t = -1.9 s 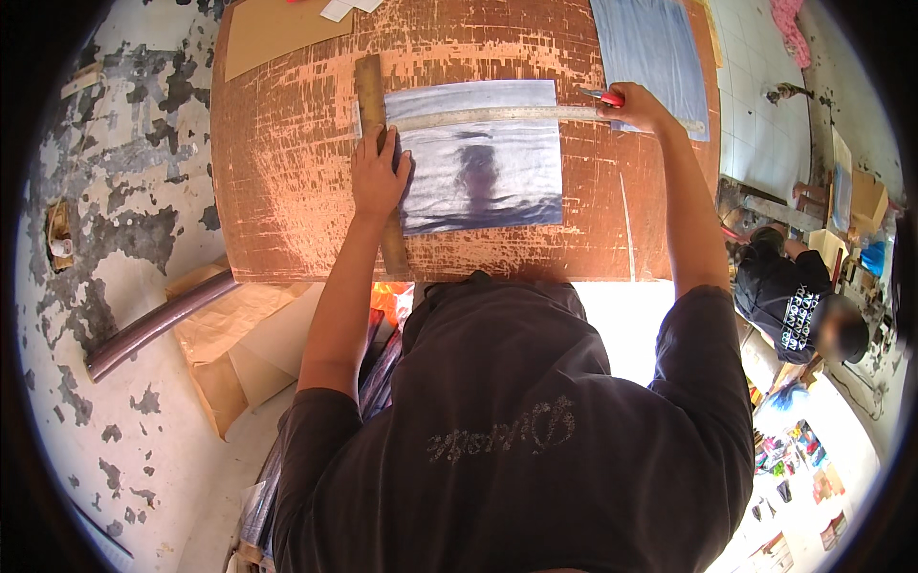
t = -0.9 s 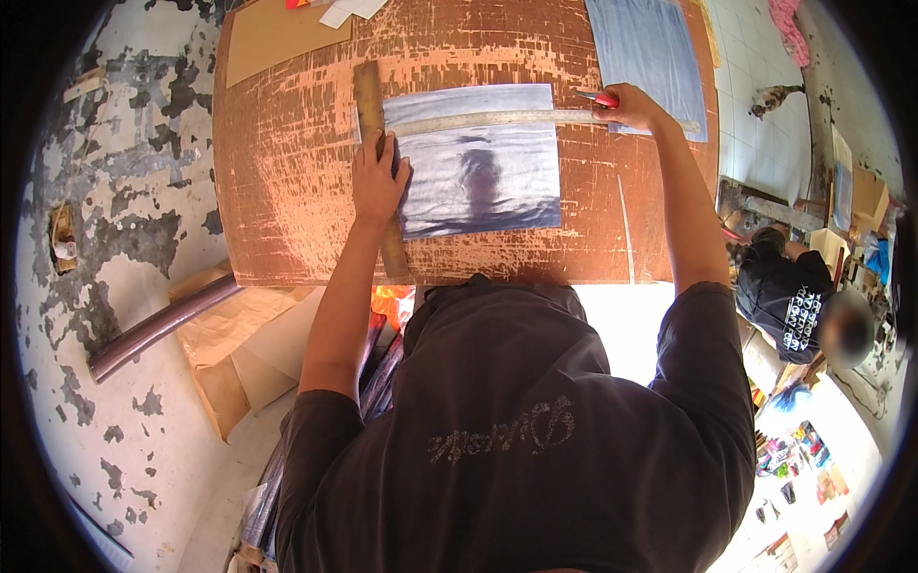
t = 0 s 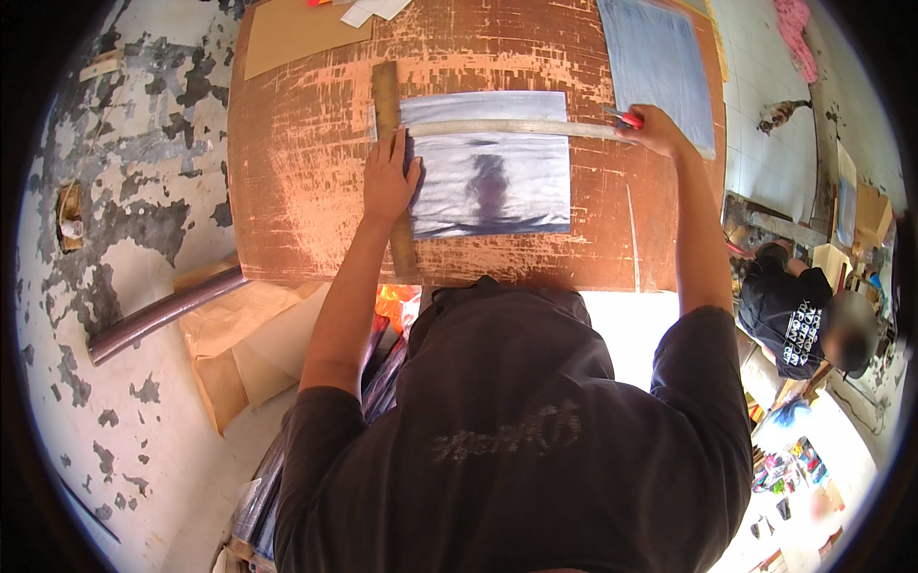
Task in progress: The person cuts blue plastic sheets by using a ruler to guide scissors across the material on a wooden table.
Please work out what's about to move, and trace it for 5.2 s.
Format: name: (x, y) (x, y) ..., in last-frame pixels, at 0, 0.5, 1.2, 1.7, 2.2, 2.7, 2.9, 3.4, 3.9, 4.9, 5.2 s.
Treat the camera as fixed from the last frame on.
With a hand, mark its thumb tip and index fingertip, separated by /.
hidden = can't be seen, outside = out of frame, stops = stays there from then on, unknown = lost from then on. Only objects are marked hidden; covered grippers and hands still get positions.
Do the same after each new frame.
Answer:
long steel ruler: (556, 129) (566, 219) (566, 219) (565, 219) (581, 206) (613, 142) (612, 138) (609, 147) stops
red-handled cutter: (628, 119) (630, 210) (623, 211) (616, 207) (650, 211) (634, 185) (635, 183) (474, 195) (412, 113) (429, 239) (427, 266)
left hand: (418, 159)/(403, 128) (404, 221)/(393, 195) (416, 247)/(413, 225) (414, 248)/(413, 226) (412, 244)/(403, 217) (398, 209)/(391, 172) (399, 201)/(391, 137) (402, 205)/(394, 127) (404, 207)/(401, 122) unknown
right hand: (620, 135)/(633, 130) (622, 221)/(636, 214) (615, 220)/(629, 215) (610, 219)/(622, 214) (635, 218)/(649, 218) (624, 185)/(633, 190) (620, 185)/(630, 185) (461, 203)/(472, 204) (404, 130)/(416, 129) (421, 254)/(429, 253) (422, 269)/(433, 283)

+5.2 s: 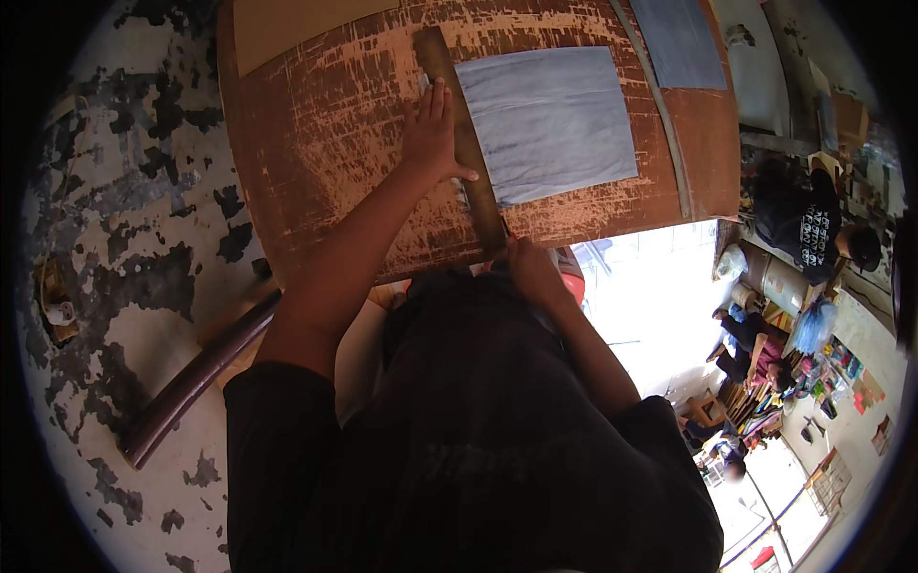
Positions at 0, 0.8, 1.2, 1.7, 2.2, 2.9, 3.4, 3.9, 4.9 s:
red-handled cutter: (509, 236) (472, 111) (508, 235) (470, 74) (483, 140) (485, 87) (466, 96) (510, 233) (470, 108)
right hand: (510, 240)/(517, 253) (467, 138)/(476, 129) (506, 238)/(511, 244) (463, 90)/(474, 95) (478, 147)/(487, 157) (482, 107)/(489, 112) (460, 110)/(472, 112) (510, 242)/(517, 244) (458, 122)/(474, 122)

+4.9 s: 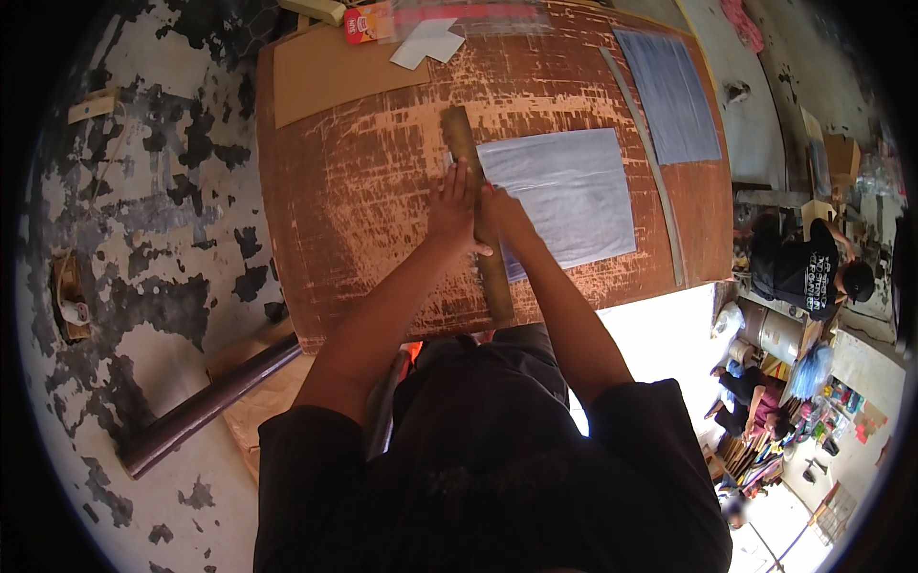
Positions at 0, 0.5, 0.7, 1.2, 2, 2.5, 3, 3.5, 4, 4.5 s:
red-handled cutter: (486, 185) (514, 306) (518, 302) (476, 148) (515, 304) (492, 157) (481, 169) (518, 309) (484, 153) (487, 187)
right hand: (476, 198)/(489, 198) (507, 309)/(515, 313) (511, 306)/(522, 310) (471, 160)/(480, 167) (511, 310)/(517, 313) (486, 173)/(492, 176) (477, 180)/(486, 189) (514, 307)/(521, 318) (479, 162)/(487, 172) (480, 193)/(489, 202)

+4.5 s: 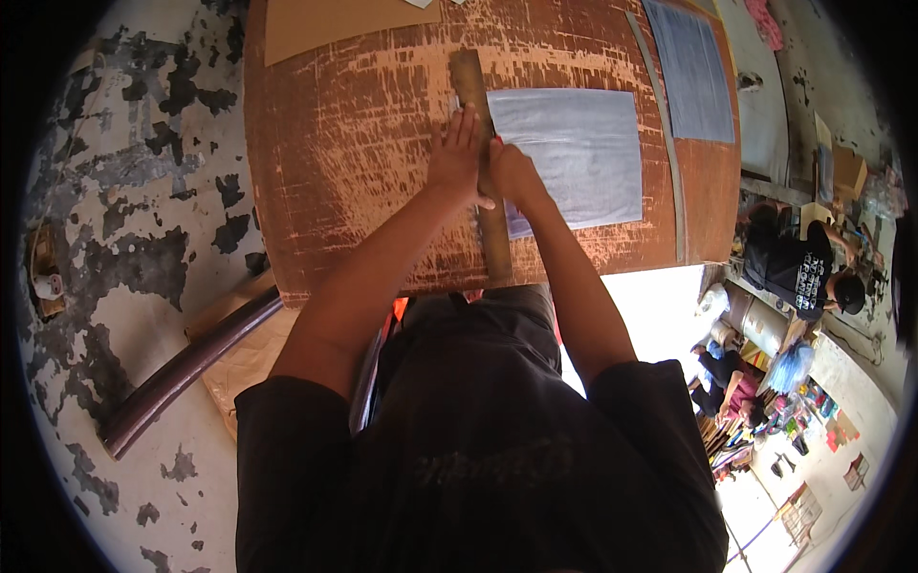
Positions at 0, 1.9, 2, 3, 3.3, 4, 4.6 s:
red-handled cutter: (495, 138) (510, 133) (508, 123) (514, 267) (520, 258) (502, 206) (510, 264)
right hand: (487, 143)/(494, 154) (509, 141)/(512, 162) (507, 128)/(509, 150) (507, 265)/(512, 274) (510, 274)/(522, 270) (503, 212)/(505, 221) (508, 276)/(508, 274)

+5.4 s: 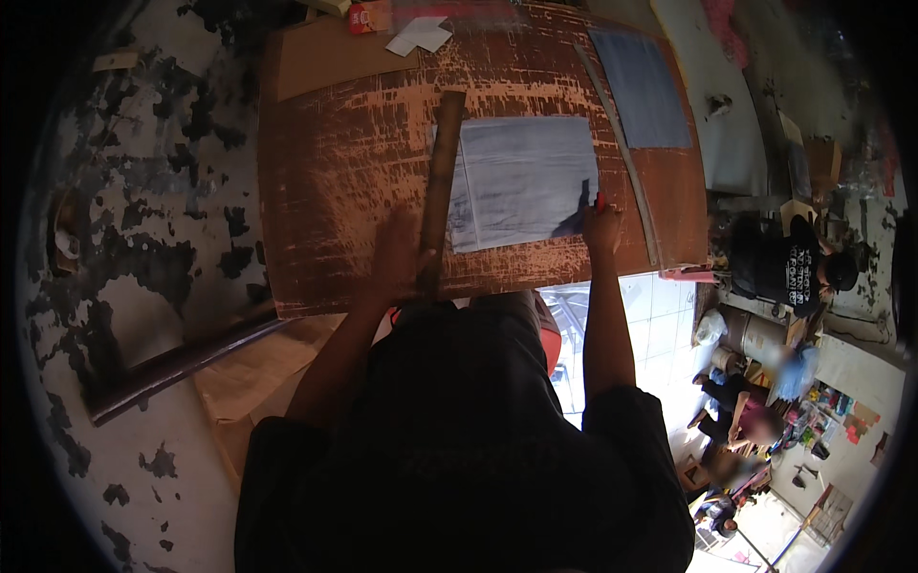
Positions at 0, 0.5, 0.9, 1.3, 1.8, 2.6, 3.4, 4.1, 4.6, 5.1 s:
wide brown ruler: (439, 193) (433, 168) (435, 163) (428, 168) stops
red-handled cutter: (600, 198) (611, 204) (649, 215) (638, 209) (631, 207) (694, 232) (673, 250) (631, 216) (634, 200) (634, 196)
blue plastic sheet: (525, 180) (530, 181) (575, 192) (572, 191) (574, 193) (574, 193) (571, 193) (558, 196) (492, 62) (424, 32)
narrow blue plastic strip: hidden (449, 197) (449, 197) (449, 188) (472, 180) (685, 209) hidden hidden hidden hidden
left hand: (430, 251)/(410, 211) (436, 246)/(413, 219) (419, 242)/(395, 226) (443, 245)/(416, 234) (465, 239)/(454, 240) (557, 201)/(544, 194) (506, 204)/(499, 203) (514, 190)/(501, 191) (423, 50)/(406, 57) (386, 26)/(378, 24)
right hand: (586, 205)/(605, 206) (594, 211)/(607, 222) (631, 216)/(640, 224) (626, 216)/(633, 218) (626, 220)/(634, 220) (678, 231)/(677, 240) (664, 245)/(662, 247) (622, 219)/(622, 225) (623, 205)/(619, 206) (638, 204)/(639, 205)

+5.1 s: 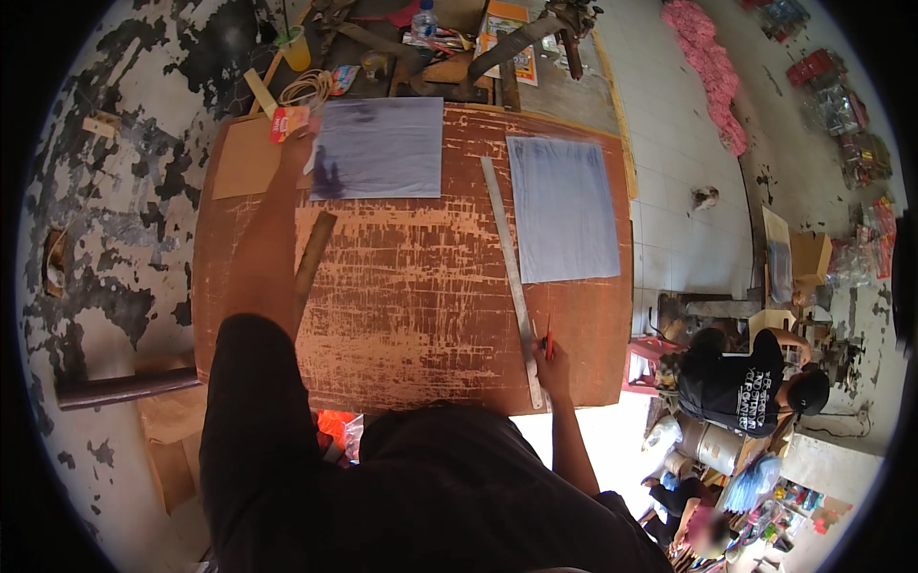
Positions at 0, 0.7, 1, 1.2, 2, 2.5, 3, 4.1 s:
wide brown ruler: (310, 265) (310, 265) (318, 295) (316, 298) (328, 287) (327, 286) (329, 285) (244, 301)
red-handled cutter: (548, 344) (626, 264) (637, 260) (629, 266) (632, 273) (658, 248) (684, 241) (424, 229)
blue plastic sheet: (377, 148) (404, 157) stops
blue plastic sheet: (564, 208) (564, 208) (574, 223) (570, 226) (574, 226) (584, 222) (517, 300) (354, 310)
left hand: (348, 137)/(346, 131) (347, 342)/(328, 323) (315, 330)/(294, 314) (320, 328)/(299, 309) (312, 334)/(298, 319) (318, 331)/(303, 317) (324, 331)/(311, 321) (261, 338)/(264, 334)
right hand: (547, 353)/(553, 353) (603, 275)/(630, 275) (618, 272)/(628, 276) (612, 269)/(626, 280) (606, 271)/(623, 280) (641, 253)/(644, 253) (657, 288)/(660, 259) (414, 247)/(425, 239)

